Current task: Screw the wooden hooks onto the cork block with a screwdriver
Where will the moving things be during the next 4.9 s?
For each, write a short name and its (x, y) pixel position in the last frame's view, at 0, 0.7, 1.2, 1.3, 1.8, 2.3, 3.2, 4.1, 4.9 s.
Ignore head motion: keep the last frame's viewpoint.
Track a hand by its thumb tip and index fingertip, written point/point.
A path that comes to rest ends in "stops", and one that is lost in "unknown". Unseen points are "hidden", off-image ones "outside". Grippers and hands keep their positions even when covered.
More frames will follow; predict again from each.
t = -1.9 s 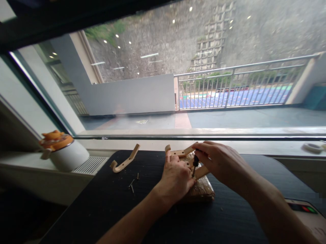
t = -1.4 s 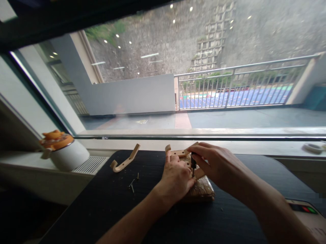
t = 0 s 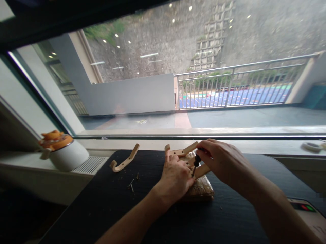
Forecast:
right hand: (201, 150)/(197, 153) (197, 153)/(189, 156) (198, 150)/(196, 153) (196, 151)/(191, 153) (193, 155)/(183, 155) (195, 151)/(190, 154) (197, 148)/(194, 150) (195, 152)/(190, 156) (193, 155)/(185, 157)

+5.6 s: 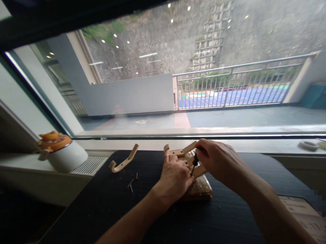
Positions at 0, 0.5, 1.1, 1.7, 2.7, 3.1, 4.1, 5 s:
left hand: (195, 178)/(189, 176) (196, 177)/(189, 179) (196, 177)/(189, 178) (196, 176)/(191, 177) (196, 177)/(191, 176) (195, 177)/(189, 176) (195, 178)/(193, 171) (174, 182)/(173, 167)
right hand: (200, 149)/(197, 153) (194, 153)/(185, 156) (195, 149)/(193, 153) (193, 152)/(187, 154) (196, 150)/(190, 152) (193, 150)/(189, 150) (195, 151)/(192, 152) (190, 151)/(184, 148)

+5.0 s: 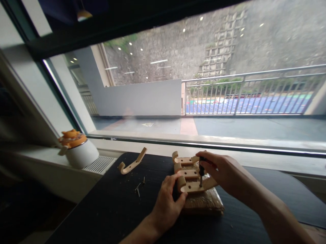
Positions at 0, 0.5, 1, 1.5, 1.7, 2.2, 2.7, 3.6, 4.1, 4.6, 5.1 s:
right hand: (201, 161)/(195, 157) (202, 160)/(195, 156) (202, 160)/(195, 160) (202, 162)/(195, 163) (202, 162)/(195, 164) (206, 158)/(201, 159) (203, 161)/(195, 162) (202, 162)/(193, 163) (205, 156)/(202, 157) (204, 161)/(197, 165) (211, 156)/(208, 158)

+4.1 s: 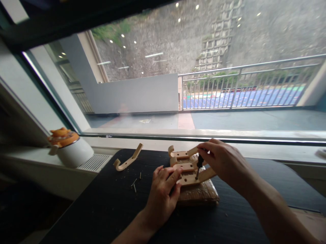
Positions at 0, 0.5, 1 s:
right hand: (200, 149)/(197, 150) (199, 154)/(192, 159) (206, 149)/(203, 151)

